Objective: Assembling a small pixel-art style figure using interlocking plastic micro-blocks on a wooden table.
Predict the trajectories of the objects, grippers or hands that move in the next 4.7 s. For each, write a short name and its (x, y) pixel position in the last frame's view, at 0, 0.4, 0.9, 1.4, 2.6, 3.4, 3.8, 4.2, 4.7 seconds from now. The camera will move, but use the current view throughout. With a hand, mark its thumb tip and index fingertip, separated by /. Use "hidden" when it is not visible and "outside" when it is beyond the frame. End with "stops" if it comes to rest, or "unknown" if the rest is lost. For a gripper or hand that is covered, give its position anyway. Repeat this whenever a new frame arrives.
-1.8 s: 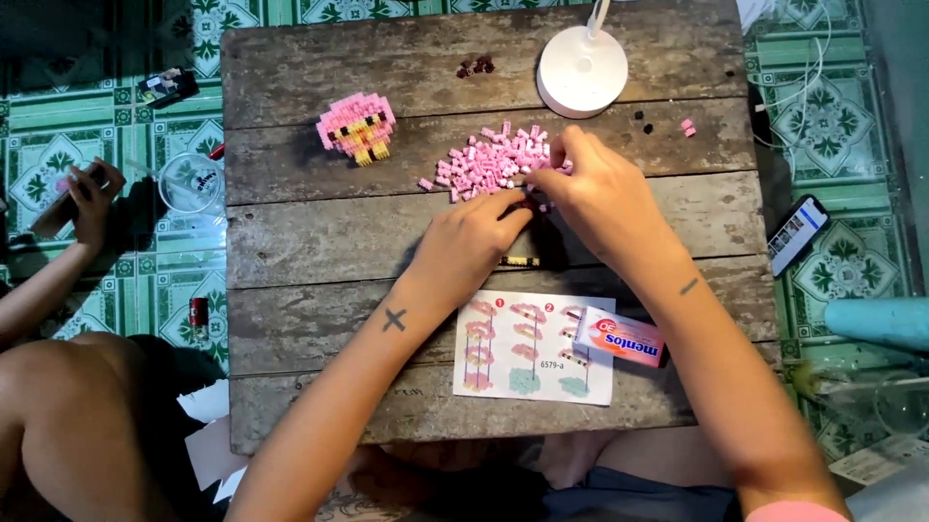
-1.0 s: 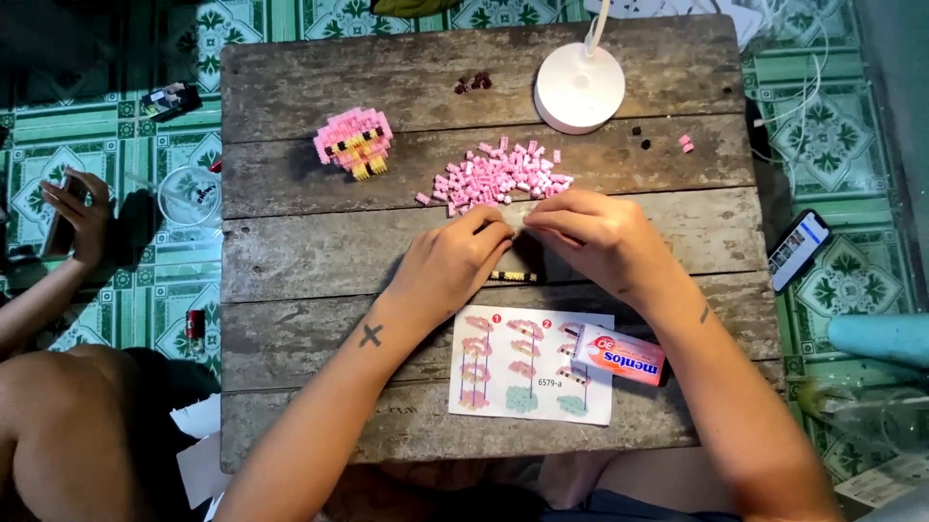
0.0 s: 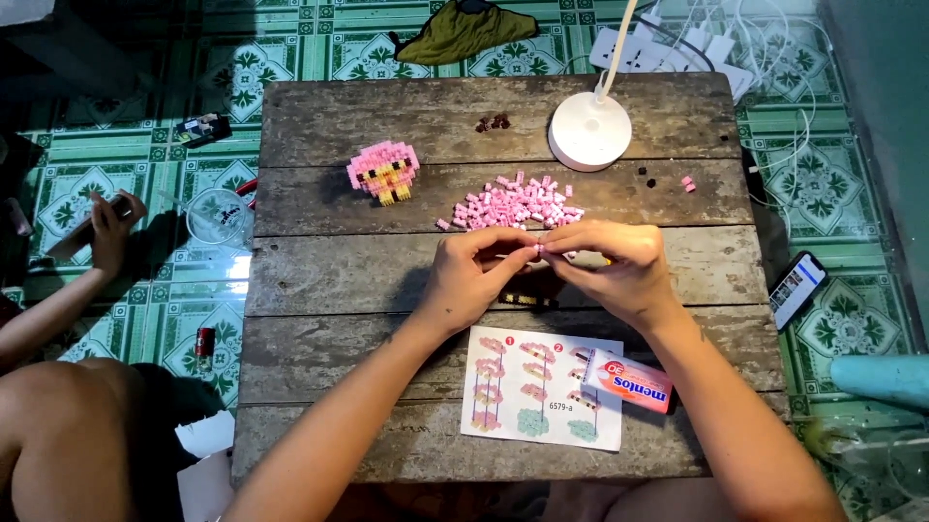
pink micro-block assembly: (539, 249) (539, 250) (532, 250) (501, 244) (514, 281) stops
left hand: (528, 250)/(532, 237) (530, 251)/(533, 237) (533, 256)/(532, 241) (512, 248)/(507, 227) (509, 287)/(517, 267) stops
right hand: (543, 250)/(544, 252) (543, 250)/(544, 253) (542, 256)/(535, 256) (533, 291)/(531, 284) (531, 293)/(522, 282) (535, 299)/(526, 286) stops

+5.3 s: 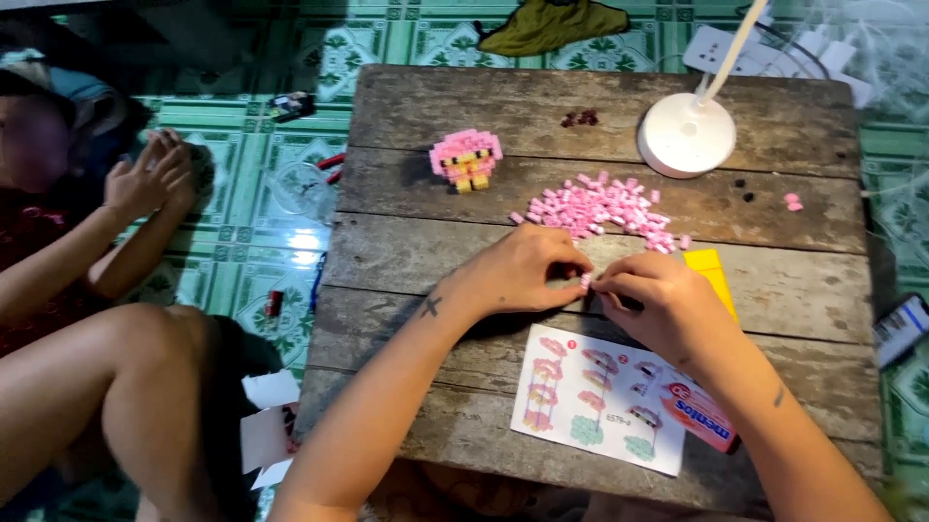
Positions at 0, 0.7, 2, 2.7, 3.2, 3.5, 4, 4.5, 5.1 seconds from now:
black and yellow block strip: hidden hidden (601, 303) (601, 303) (601, 303) (601, 303) (602, 308) (576, 309) (577, 311)
pink micro-block assembly: (585, 283) (583, 280) (566, 293) (569, 291) (569, 292) (569, 293) (572, 287) stops
pink Mentos tin: (697, 412) (697, 412) (697, 412) (670, 395) (703, 389) (708, 372) (703, 385) stops
left hand: (582, 293)/(588, 273) (580, 294)/(586, 273) (562, 309)/(564, 288) (565, 302)/(566, 287) (566, 302)/(567, 288) (566, 303)/(565, 290) (560, 307)/(569, 281) (559, 289)/(570, 279) (561, 289)/(562, 286)
right hand: (602, 303)/(597, 289) (601, 295)/(599, 291) (589, 242)/(594, 235) (640, 368)/(645, 366) (680, 372)/(684, 364) (688, 352)/(694, 350) (619, 266)/(606, 260) (607, 296)/(596, 289) (600, 302)/(590, 291)

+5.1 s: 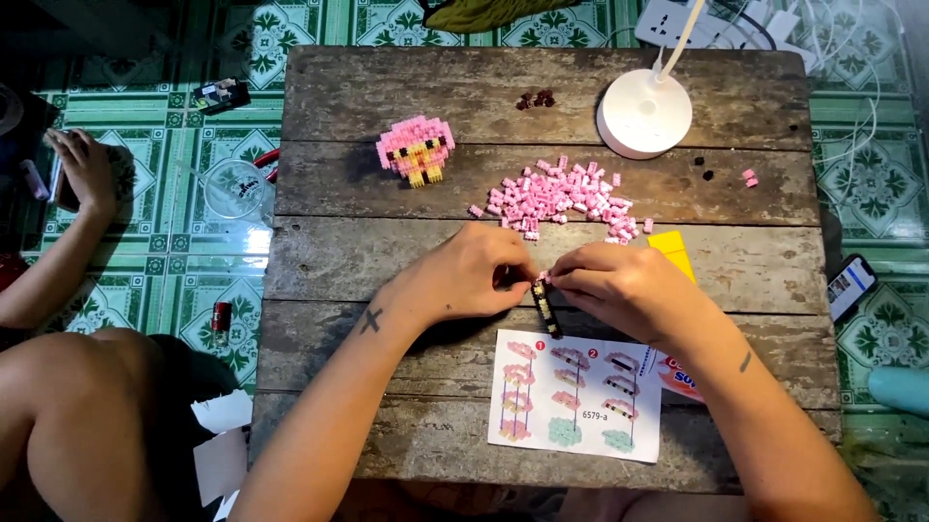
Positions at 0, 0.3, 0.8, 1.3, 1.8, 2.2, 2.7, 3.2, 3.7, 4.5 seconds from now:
black and yellow block strip: (546, 307) (547, 307) (548, 306) (550, 307) (557, 299) (564, 292) stops
right hand: (568, 295)/(557, 285) (565, 295)/(553, 284) (567, 296)/(556, 283) (566, 294)/(549, 281) (544, 252)/(536, 247) (575, 265)/(579, 259) (580, 289)/(574, 280) (562, 285)/(556, 273) stops

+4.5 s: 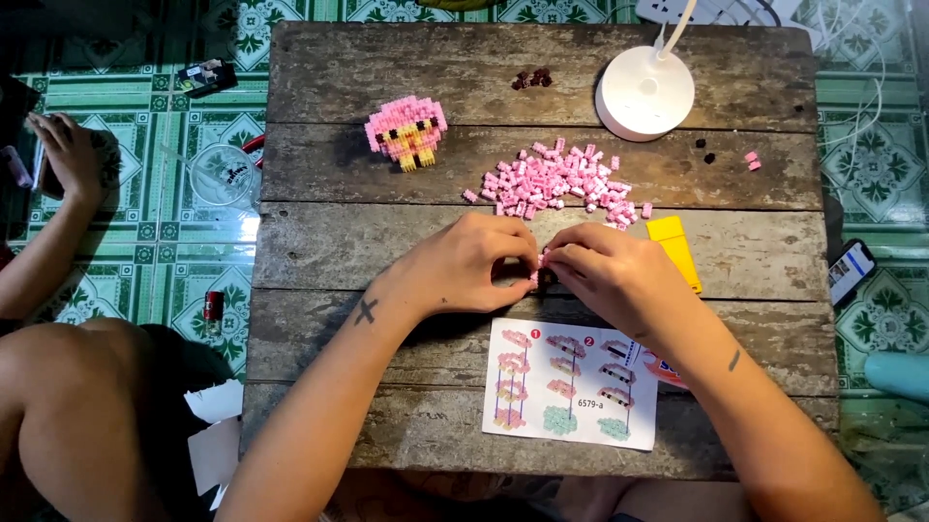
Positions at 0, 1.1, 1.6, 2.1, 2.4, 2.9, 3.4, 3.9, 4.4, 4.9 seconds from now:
left hand: (529, 282)/(535, 272) (527, 218)/(533, 210) (532, 225)/(529, 224) (538, 232)/(534, 236) (551, 239)/(554, 237) (553, 243)/(560, 234) (534, 234)/(537, 227) (541, 272)/(534, 257) stops
right hand: (560, 272)/(551, 258) (576, 239)/(569, 224) (575, 244)/(568, 226) (575, 241)/(563, 219) (567, 240)/(551, 218) (574, 241)/(563, 223) (574, 258)/(565, 244) (561, 265)/(561, 253) (563, 266)/(562, 255) (562, 249)/(556, 242)

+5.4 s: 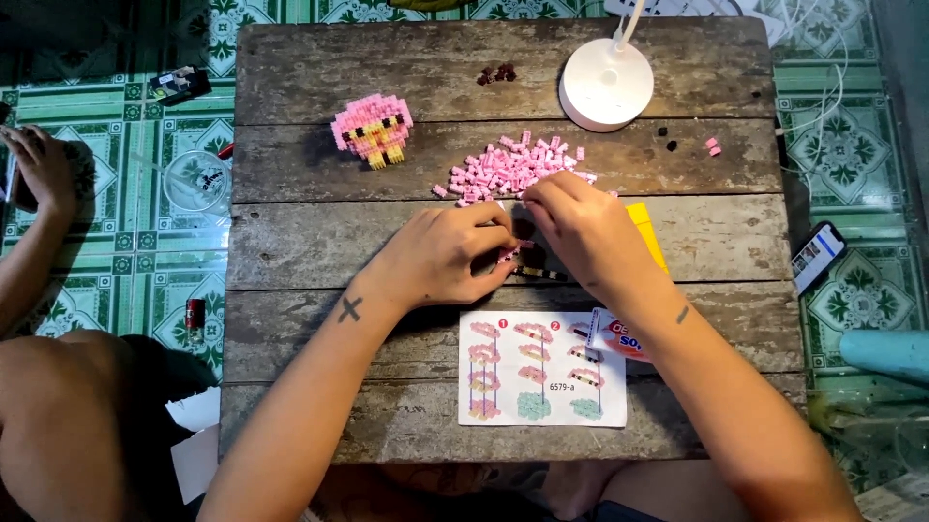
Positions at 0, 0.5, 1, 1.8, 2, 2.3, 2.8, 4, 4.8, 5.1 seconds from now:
right hand: (536, 206)/(529, 198) (550, 246)/(541, 237) (536, 257)/(534, 247) (537, 257)/(537, 250) (541, 259)/(539, 249) (538, 257)/(534, 247) (537, 259)/(530, 247) (534, 262)/(527, 239) stops

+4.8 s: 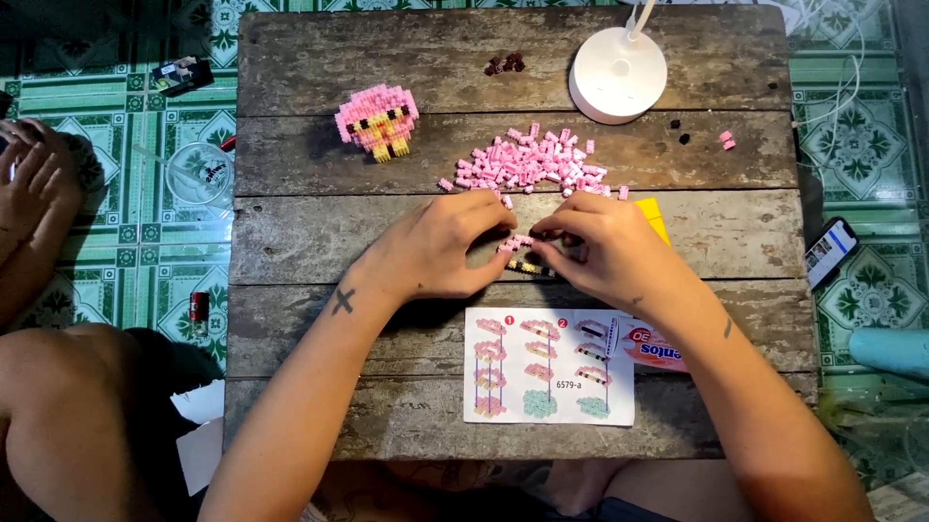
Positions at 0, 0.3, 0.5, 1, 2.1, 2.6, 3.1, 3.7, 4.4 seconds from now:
pink micro-block assembly: (514, 244) (511, 248) (517, 238) (526, 227) (528, 226) (507, 235) (503, 239) (496, 249) (503, 247)
left hand: (511, 253)/(506, 233) (508, 270)/(509, 237) (511, 254)/(521, 226) (518, 233)/(530, 216) (515, 231)/(529, 217) (507, 235)/(500, 231) (498, 245)/(485, 240) (509, 269)/(506, 239) (514, 269)/(510, 239)
right hand: (543, 250)/(538, 234) (539, 252)/(536, 233) (543, 243)/(542, 227) (544, 230)/(538, 223) (543, 233)/(537, 223) (570, 211)/(561, 204) (601, 201)/(597, 195) (560, 243)/(559, 236) (541, 251)/(540, 244)

